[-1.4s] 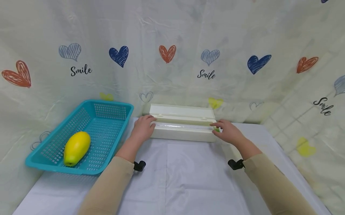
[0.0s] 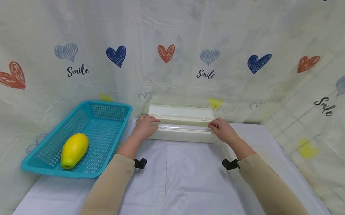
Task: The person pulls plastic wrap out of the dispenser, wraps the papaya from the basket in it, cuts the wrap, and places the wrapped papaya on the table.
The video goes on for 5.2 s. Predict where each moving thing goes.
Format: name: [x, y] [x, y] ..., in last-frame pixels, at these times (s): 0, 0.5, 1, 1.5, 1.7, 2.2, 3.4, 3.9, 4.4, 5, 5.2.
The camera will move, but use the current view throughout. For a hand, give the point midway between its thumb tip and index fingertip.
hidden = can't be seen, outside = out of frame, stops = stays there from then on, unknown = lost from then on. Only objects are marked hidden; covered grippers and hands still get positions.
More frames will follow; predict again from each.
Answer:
clear plastic wrap sheet: [183, 127] [183, 127] [184, 125] [185, 123] [185, 122] [185, 118] [186, 113] [186, 111] [187, 108] [187, 106] [188, 109]
left hand: [163, 123] [164, 122] [162, 119] [161, 114] [161, 112] [161, 109] [161, 97] [161, 92] [161, 86] [160, 85] [160, 91]
right hand: [213, 128] [214, 127] [217, 125] [219, 120] [219, 118] [221, 113] [226, 101] [227, 96] [230, 89] [234, 87] [236, 92]

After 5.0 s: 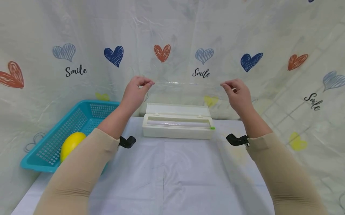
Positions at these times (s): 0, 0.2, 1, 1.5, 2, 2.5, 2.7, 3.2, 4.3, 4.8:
clear plastic wrap sheet: [183, 103] [183, 105] [182, 136] [180, 151] [181, 149] [183, 130] [183, 127] [185, 121] [183, 142] [180, 156]
left hand: [157, 83] [157, 89] [155, 151] [154, 172] [156, 170] [153, 138] [152, 133] [151, 120] [149, 150] [150, 183]
right hand: [228, 84] [229, 89] [226, 147] [218, 173] [220, 168] [233, 132] [235, 126] [242, 115] [233, 155] [222, 184]

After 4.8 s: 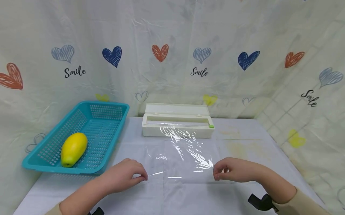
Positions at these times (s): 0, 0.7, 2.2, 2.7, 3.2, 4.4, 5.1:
yellow papaya: [74, 149] [74, 149] [74, 149] [74, 149] [76, 147] [80, 143] [106, 115]
left hand: [150, 181] [155, 189] [93, 130] [77, 139] [86, 141] [92, 139] [116, 114]
right hand: [221, 180] [213, 189] [214, 128] stops

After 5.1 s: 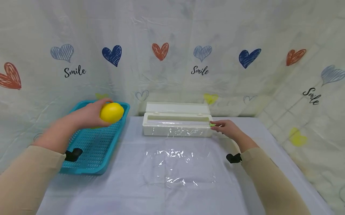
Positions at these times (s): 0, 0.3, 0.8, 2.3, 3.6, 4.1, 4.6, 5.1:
yellow papaya: [107, 114] [136, 117] [178, 141] [177, 149] [177, 147] stops
clear plastic wrap sheet: [178, 158] [178, 158] [178, 158] [178, 158] [179, 162] [179, 157] [181, 146] [179, 143]
left hand: [117, 114] [145, 119] [186, 142] [181, 148] [149, 182] [151, 168] [154, 152] [156, 139]
right hand: [216, 126] [216, 126] [215, 126] [222, 122] [217, 189] [220, 176] [220, 152] [215, 139]

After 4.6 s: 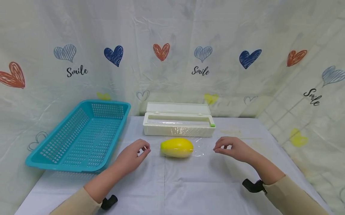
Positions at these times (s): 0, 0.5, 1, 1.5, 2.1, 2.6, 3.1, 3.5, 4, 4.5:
left hand: [154, 151] [156, 138] [157, 140] [157, 144] [156, 146] [154, 143] [173, 157] [178, 152] [178, 148] [178, 148]
right hand: [219, 152] [215, 139] [214, 140] [212, 146] [214, 146] [217, 142] [197, 150] [188, 152] [187, 148] [188, 146]

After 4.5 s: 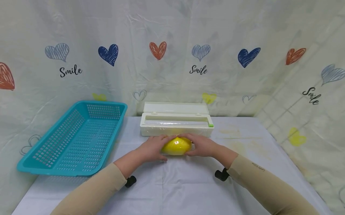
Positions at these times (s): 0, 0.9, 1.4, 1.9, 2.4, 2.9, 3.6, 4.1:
yellow papaya: [176, 146] [178, 138] [177, 131] [177, 127] [177, 125] [176, 121] [176, 112] [177, 102]
clear plastic wrap sheet: [176, 143] [178, 136] [177, 130] [178, 126] [177, 124] [176, 121] [177, 114] [176, 108]
left hand: [176, 149] [180, 138] [178, 133] [178, 129] [179, 126] [177, 120] [177, 112] [177, 101]
right hand: [186, 146] [188, 139] [186, 133] [184, 127] [189, 121] [185, 123] [185, 113] [185, 102]

